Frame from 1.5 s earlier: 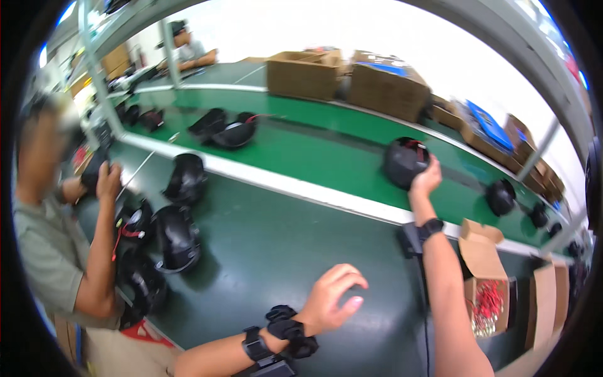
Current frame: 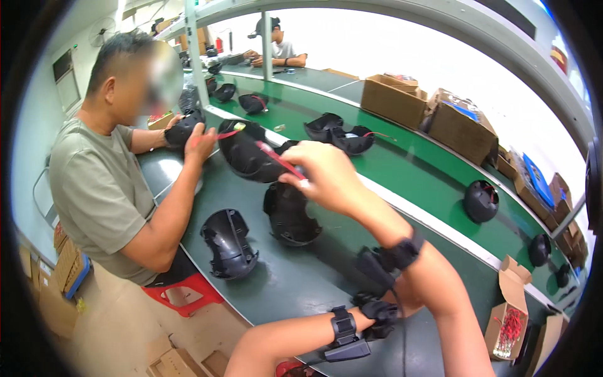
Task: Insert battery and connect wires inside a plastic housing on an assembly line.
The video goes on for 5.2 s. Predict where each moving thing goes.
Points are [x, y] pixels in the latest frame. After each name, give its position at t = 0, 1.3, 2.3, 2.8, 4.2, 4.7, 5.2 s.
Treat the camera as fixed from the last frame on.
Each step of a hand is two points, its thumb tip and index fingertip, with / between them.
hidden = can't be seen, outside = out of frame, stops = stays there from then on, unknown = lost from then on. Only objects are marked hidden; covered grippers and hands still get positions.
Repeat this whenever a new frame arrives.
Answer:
black half shell with red wires: [251, 151] [439, 324] [434, 329] [443, 331] [437, 334] [439, 336] [426, 274]
left hand: [421, 291]/[426, 284] [420, 351]/[443, 330] [421, 362]/[444, 335] [426, 364]/[443, 335] [428, 369]/[452, 331] [427, 366]/[454, 331] [425, 297]/[435, 259]
right hand: [287, 183]/[288, 170] [447, 351]/[447, 349] [490, 329]/[490, 322] [461, 344]/[468, 338] [451, 339]/[465, 315] [451, 338]/[465, 316] [480, 220]/[475, 207]

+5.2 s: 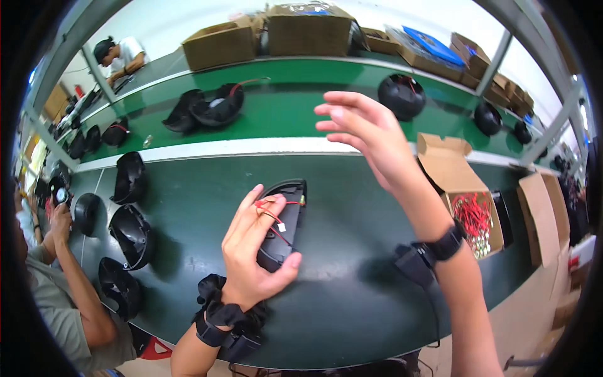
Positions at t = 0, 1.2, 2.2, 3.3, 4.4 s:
black half shell with red wires: [281, 224] [232, 203] [316, 252] [319, 258] [331, 264]
black half shell cover: [183, 111] [303, 169] [358, 261] [363, 264] [374, 272]
left hand: [299, 252]/[286, 199] [237, 213]/[227, 184] [319, 272]/[325, 234] [320, 278]/[327, 240] [332, 282]/[338, 252]
right hand: [330, 116]/[324, 102] [306, 104]/[297, 124] [367, 249]/[360, 214] [378, 251]/[370, 215] [405, 217]/[365, 213]

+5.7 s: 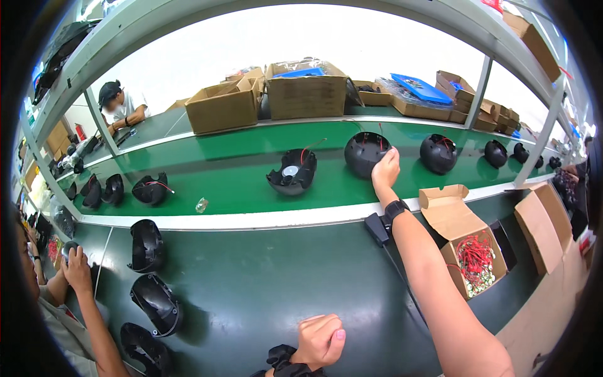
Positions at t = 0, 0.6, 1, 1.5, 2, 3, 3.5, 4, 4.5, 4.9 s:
black half shell with red wires: [358, 155] [374, 147] stops
black half shell cover: [377, 155] [394, 149] stops
black half shell with red wires: [293, 173] [293, 175] [312, 207] [362, 326] [374, 325] [438, 306] [428, 309] [432, 319] [416, 326] [403, 331]
green battery with red lead: hidden hidden hidden hidden hidden hidden hidden [497, 255] [452, 294] [430, 302]
left hand: [345, 327]/[334, 335] [343, 321]/[332, 328] [330, 324]/[332, 311] [360, 345]/[361, 326] [368, 347]/[378, 331] [419, 331]/[422, 321] [422, 335]/[420, 321] [429, 333]/[439, 321] [414, 354]/[425, 340] [413, 367]/[418, 353]
right hand: [393, 148]/[395, 146] [313, 169]/[306, 165] [319, 196]/[322, 199] [375, 333]/[361, 328] [398, 337]/[385, 343] [433, 304]/[435, 299] [496, 257]/[499, 246] [505, 250]/[507, 238] [466, 292]/[461, 282] [438, 302]/[440, 297]

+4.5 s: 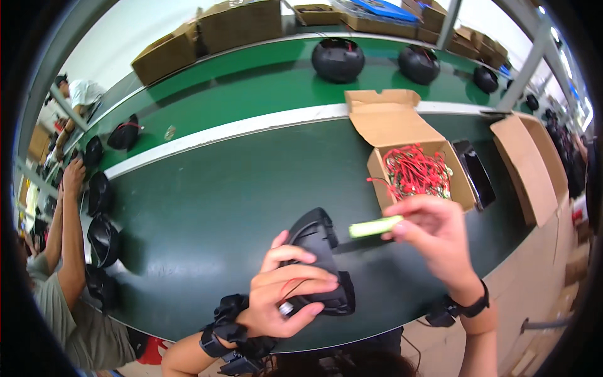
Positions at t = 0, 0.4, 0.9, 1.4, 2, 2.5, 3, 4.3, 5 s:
black half shell with red wires: [316, 264] [310, 269] [316, 275] [333, 269] [333, 268] [333, 279] [306, 279] [326, 289] [311, 290]
green battery with red lead: [375, 227] [340, 234] [334, 243] [357, 236] [359, 226] [358, 248] [329, 255] hidden [336, 272]
left hand: [322, 304]/[333, 287] [317, 322]/[325, 304] [321, 327]/[325, 316] [346, 313]/[359, 297] [345, 302]/[355, 291] [339, 311]/[344, 315] [315, 304]/[324, 302] [327, 330]/[331, 322] [313, 329]/[317, 323]
right hand: [397, 227]/[390, 211] [352, 235]/[357, 228] [338, 241]/[342, 238] [355, 237]/[354, 233] [367, 222]/[355, 213] [358, 253]/[331, 224] [333, 253]/[324, 216] [330, 301]/[337, 291] [336, 282]/[308, 247]

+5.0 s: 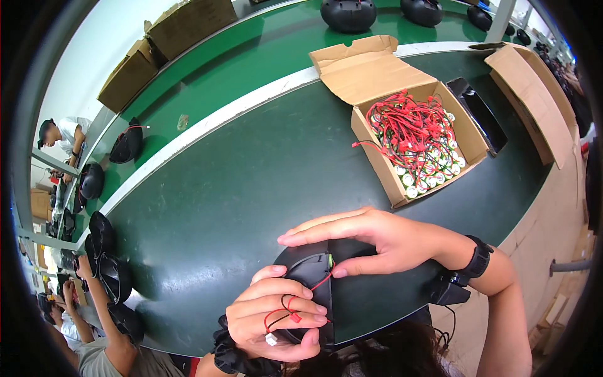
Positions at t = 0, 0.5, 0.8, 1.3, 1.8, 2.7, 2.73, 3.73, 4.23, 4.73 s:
black half shell with red wires: [306, 287] [310, 287] [298, 272] [223, 252] [215, 219] [235, 263] [242, 262] [250, 270] [254, 272] [263, 273]
green battery with red lead: [331, 261] hidden hidden hidden hidden [223, 241] [231, 239] hidden hidden hidden
black half shell cover: [114, 277] [114, 277] [114, 277] [114, 277] [110, 275] [299, 265] [307, 266] [289, 268] [291, 266] [298, 273]
left hand: [318, 327]/[320, 321] [325, 325]/[327, 318] [304, 304]/[304, 299] [207, 243]/[200, 236] [209, 229]/[199, 218] [230, 282]/[225, 279] [232, 285]/[228, 281] [248, 296]/[244, 292] [253, 298]/[251, 293] [252, 298]/[252, 294]
right hand: [334, 273]/[290, 241] [332, 273]/[291, 252] [314, 253]/[274, 217] [99, 244]/[91, 231] [117, 280]/[111, 273] [272, 249]/[280, 195] [283, 268]/[284, 213] [305, 305]/[263, 212] [309, 309]/[261, 214] [248, 189]/[221, 218]

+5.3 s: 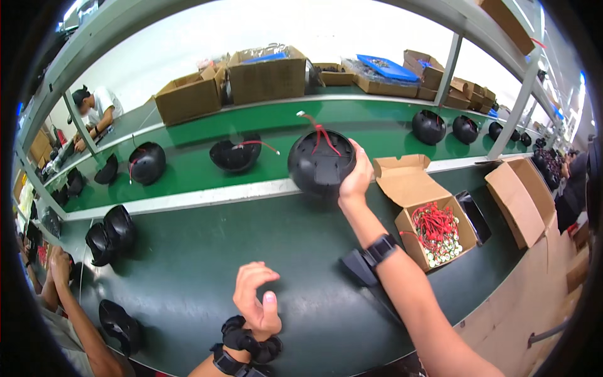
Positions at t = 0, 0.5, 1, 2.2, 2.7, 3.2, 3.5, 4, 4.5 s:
black half shell with red wires: [306, 163] [328, 138] [343, 126] stops
black half shell cover: [336, 164] [347, 138] [365, 128] stops
black half shell with red wires: [236, 154] [236, 154] [232, 155] [332, 304] [341, 311] [342, 302] [339, 301] [340, 305] [330, 306]
green battery with red lead: hidden hidden hidden hidden hidden hidden hidden [454, 220] [476, 208]
left hand: [273, 292]/[274, 277] [293, 299]/[294, 287] [291, 292]/[293, 284] [323, 319]/[323, 303] [351, 349]/[346, 329] [351, 353]/[349, 338] [350, 355]/[342, 337] [345, 348]/[356, 323] [337, 347]/[338, 316]
right hand: [362, 148]/[347, 141] [362, 131]/[363, 128] [267, 141]/[260, 130] [356, 322]/[356, 314] [371, 333]/[373, 324] [364, 329]/[373, 318] [368, 352]/[377, 332] [462, 224]/[461, 212] [477, 211]/[478, 205]

